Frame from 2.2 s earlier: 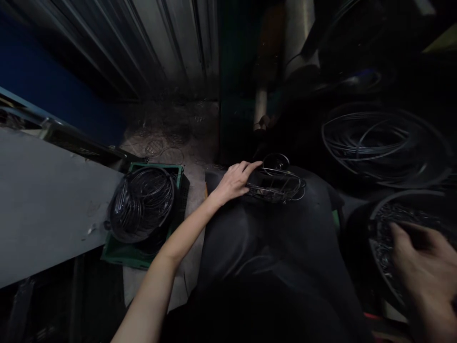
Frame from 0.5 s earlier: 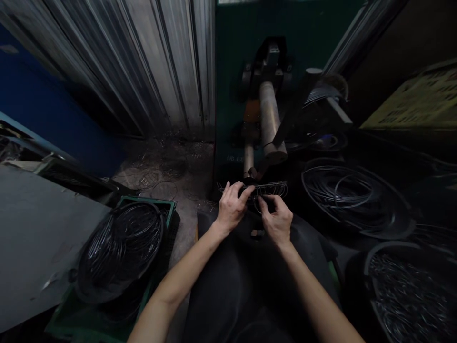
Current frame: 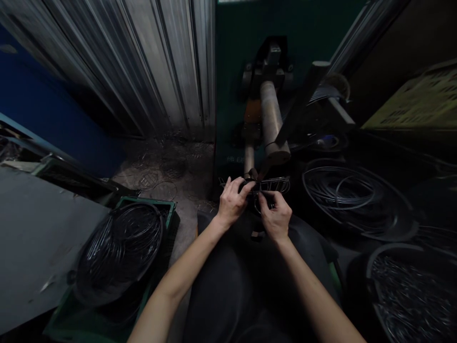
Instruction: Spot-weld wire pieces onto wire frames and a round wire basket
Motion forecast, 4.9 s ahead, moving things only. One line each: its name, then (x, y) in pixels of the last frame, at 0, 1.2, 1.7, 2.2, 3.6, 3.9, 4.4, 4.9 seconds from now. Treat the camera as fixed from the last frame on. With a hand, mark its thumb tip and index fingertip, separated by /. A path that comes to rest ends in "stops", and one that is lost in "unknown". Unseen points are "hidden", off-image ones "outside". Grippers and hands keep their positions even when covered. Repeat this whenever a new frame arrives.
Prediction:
round wire basket: (257, 187) (264, 218) (268, 239) (273, 238) (256, 197) (255, 190) (254, 186) (254, 185)
left hand: (242, 195)/(252, 183) (253, 226)/(268, 207) (254, 252)/(247, 217) (248, 242)/(250, 216) (238, 208)/(254, 192) (238, 202)/(251, 187) (239, 198)/(250, 183) (241, 194)/(249, 181)
right hand: (260, 194)/(260, 195) (390, 291)/(400, 305) unknown

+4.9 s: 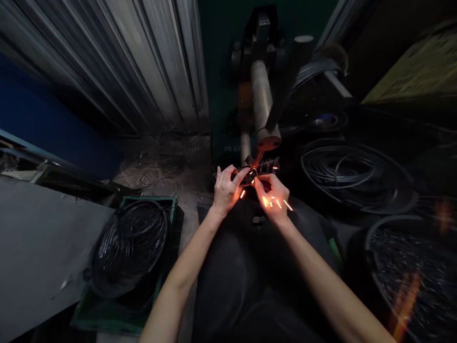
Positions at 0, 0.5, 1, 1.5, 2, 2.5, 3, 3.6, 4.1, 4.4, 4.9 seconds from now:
round wire basket: (250, 171) (262, 194) (267, 225) (269, 224) (274, 221) (274, 217) (265, 200) (257, 180) (255, 175) stops
left hand: (238, 182)/(245, 168) (240, 201)/(251, 184) (256, 233)/(261, 210) (251, 229)/(250, 206) (259, 229)/(260, 204) (261, 225)/(264, 204) (255, 210)/(257, 190) (249, 192)/(247, 176) (247, 187)/(245, 170) (247, 185)/(245, 168) (248, 183)/(245, 166)
right hand: (256, 178)/(256, 180) (367, 238)/(366, 240) unknown

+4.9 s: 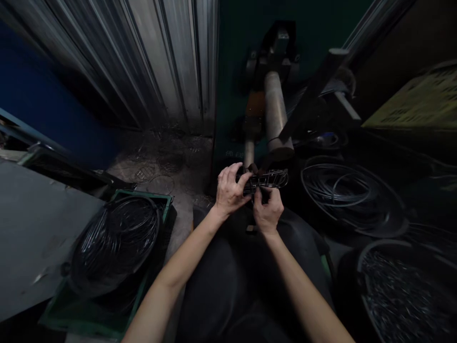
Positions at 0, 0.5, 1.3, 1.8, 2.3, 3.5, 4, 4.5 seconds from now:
round wire basket: (260, 180) (260, 178) (262, 234) (252, 244) (253, 257) (249, 218) (260, 188) (256, 197)
left hand: (250, 190)/(249, 172) (251, 189)/(249, 170) (240, 239)/(231, 210) (224, 251)/(209, 220) (217, 270)/(208, 254) unknown
right hand: (258, 188)/(259, 190) (261, 188)/(260, 188) (352, 258)/(351, 253) unknown

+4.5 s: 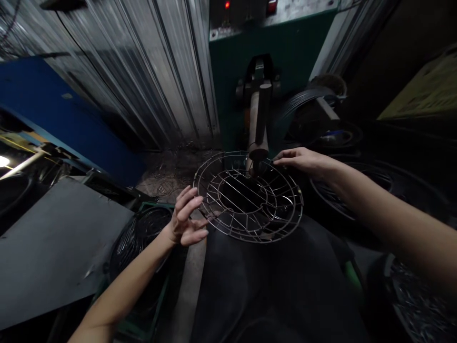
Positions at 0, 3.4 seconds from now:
round wire basket: (247, 196) (232, 183)
left hand: (211, 220)/(202, 230) (205, 203)/(183, 201)
right hand: (271, 165)/(274, 164) (266, 156)/(258, 168)

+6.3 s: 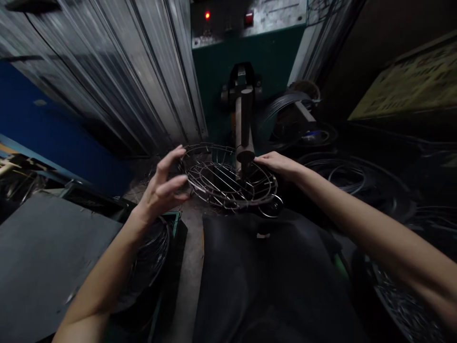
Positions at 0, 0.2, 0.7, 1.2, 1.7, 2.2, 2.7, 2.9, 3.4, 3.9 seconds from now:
round wire basket: (228, 178) (227, 183) (222, 179) (224, 177) (222, 182) (219, 181) (218, 181) (216, 179) (224, 184) (225, 182)
left hand: (195, 193)/(183, 175) (195, 200)/(194, 189) (190, 196)/(195, 190) (189, 194)/(184, 189) (193, 204)/(176, 203) (192, 203)/(178, 201) (192, 202)/(178, 203) (193, 202)/(180, 203) (190, 202)/(180, 201) (194, 200)/(183, 199)
right hand: (252, 162)/(252, 170) (254, 162)/(254, 171) (246, 167)/(249, 175) (245, 158)/(249, 166) (241, 160)/(250, 166) (239, 159)/(251, 166) (242, 158)/(251, 165) (243, 159)/(250, 163) (246, 163)/(254, 167) (250, 159)/(255, 165)

